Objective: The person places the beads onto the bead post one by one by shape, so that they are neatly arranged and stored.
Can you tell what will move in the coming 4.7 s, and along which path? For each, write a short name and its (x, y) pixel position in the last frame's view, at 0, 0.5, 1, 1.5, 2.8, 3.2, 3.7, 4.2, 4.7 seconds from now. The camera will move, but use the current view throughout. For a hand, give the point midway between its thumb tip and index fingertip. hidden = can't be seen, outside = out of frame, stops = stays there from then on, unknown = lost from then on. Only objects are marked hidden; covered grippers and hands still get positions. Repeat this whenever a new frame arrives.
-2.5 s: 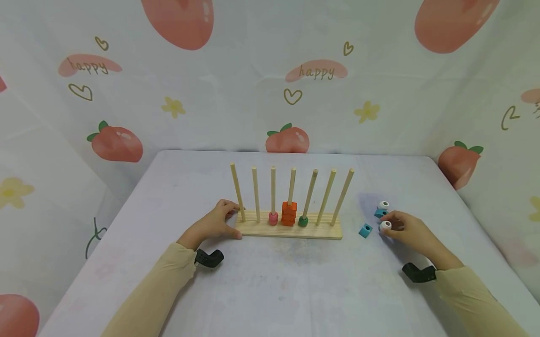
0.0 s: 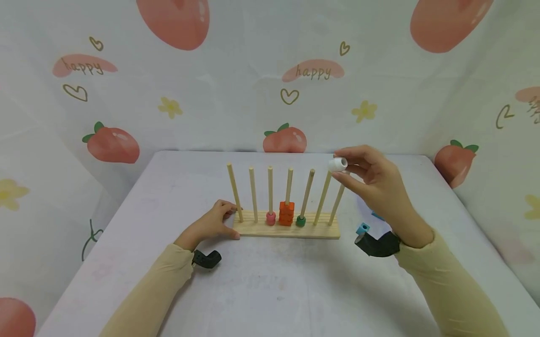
white round bead: (337, 166) (319, 161) (314, 167) (306, 199) (302, 216) stops
right hand: (335, 168) (317, 164) (310, 169) (310, 169) (363, 163) (377, 170) (375, 178) (375, 195) (375, 204)

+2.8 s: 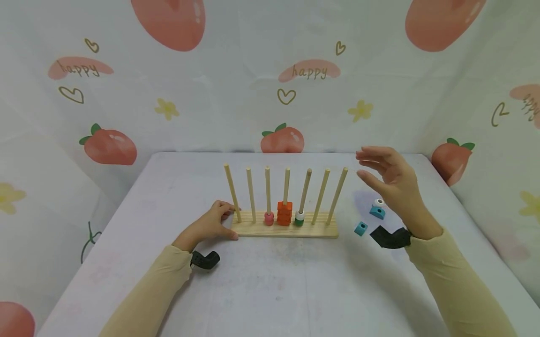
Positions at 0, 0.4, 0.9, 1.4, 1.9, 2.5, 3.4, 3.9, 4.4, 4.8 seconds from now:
white round bead: (379, 203) (379, 203) (379, 203) (379, 203) (378, 202) (379, 198) (375, 180) (371, 170) (365, 162) (345, 159)
right hand: (360, 162) (373, 169) (372, 177) (372, 194) (372, 202) (373, 199) (368, 179) (366, 170) (361, 162) (341, 159)

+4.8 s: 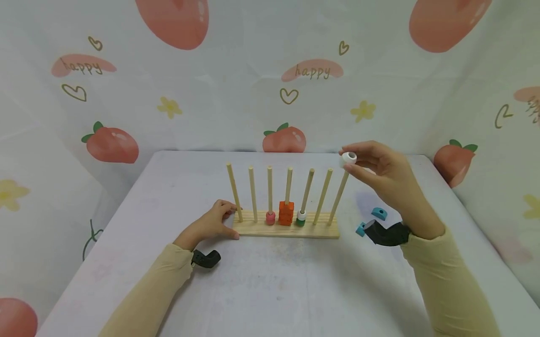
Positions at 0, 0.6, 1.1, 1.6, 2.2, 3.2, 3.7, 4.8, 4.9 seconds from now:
white round bead: (348, 159) (321, 160) (315, 165) (303, 210) stops
right hand: (344, 159) (316, 162) (310, 166) (309, 167) (312, 166) (359, 178) (353, 209) (359, 231) (358, 230)

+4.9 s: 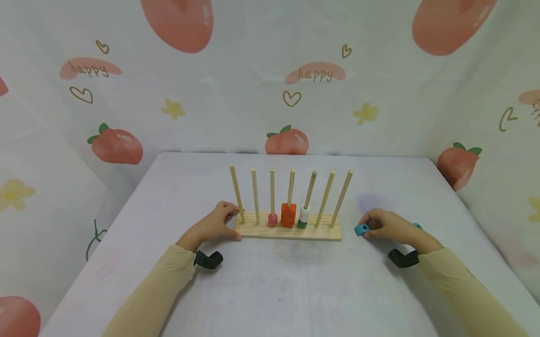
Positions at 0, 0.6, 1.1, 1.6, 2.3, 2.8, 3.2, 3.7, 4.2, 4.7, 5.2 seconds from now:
blue half-round bead: (362, 229) (362, 211) (363, 192) (368, 172) (348, 164) (335, 165) (332, 170) (332, 171) (331, 171) (331, 173) (317, 224)
right hand: (361, 233) (362, 215) (363, 193) (369, 175) (348, 167) (335, 167) (333, 172) (332, 173) (332, 174) (330, 176) (335, 173)

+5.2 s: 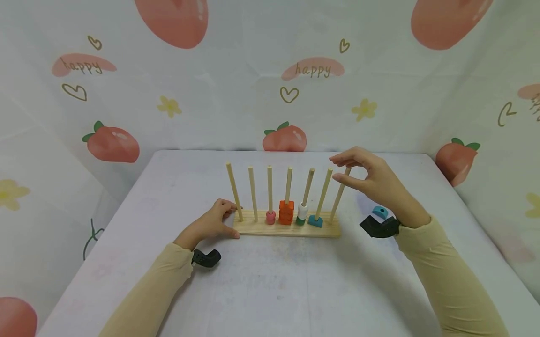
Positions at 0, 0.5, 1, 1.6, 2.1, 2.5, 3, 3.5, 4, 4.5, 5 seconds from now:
blue half-round bead: (381, 213) (381, 213) (381, 213) (381, 213) (381, 213) (379, 211) (379, 211) (376, 207) (372, 198) (368, 185) (371, 167)
right hand: (333, 171) (348, 173) (370, 180) (387, 191) (381, 204) (377, 211) (377, 215) (374, 209) (369, 200) (367, 187) (371, 168)

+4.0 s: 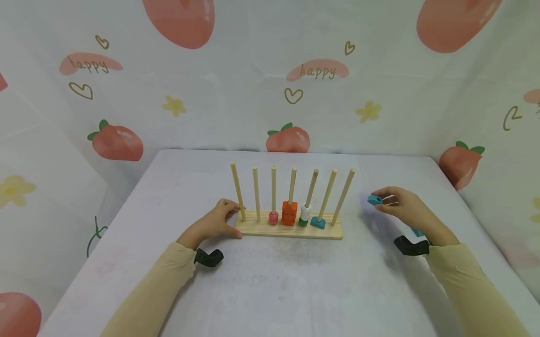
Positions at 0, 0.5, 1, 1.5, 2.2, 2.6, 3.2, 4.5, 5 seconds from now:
blue half-round bead: (375, 200) (372, 187) (375, 169) (366, 159) (339, 160) (334, 168) (334, 170) (319, 218) (319, 218)
right hand: (372, 202) (370, 189) (375, 170) (367, 161) (340, 162) (334, 168) (332, 172) (340, 169) (370, 170)

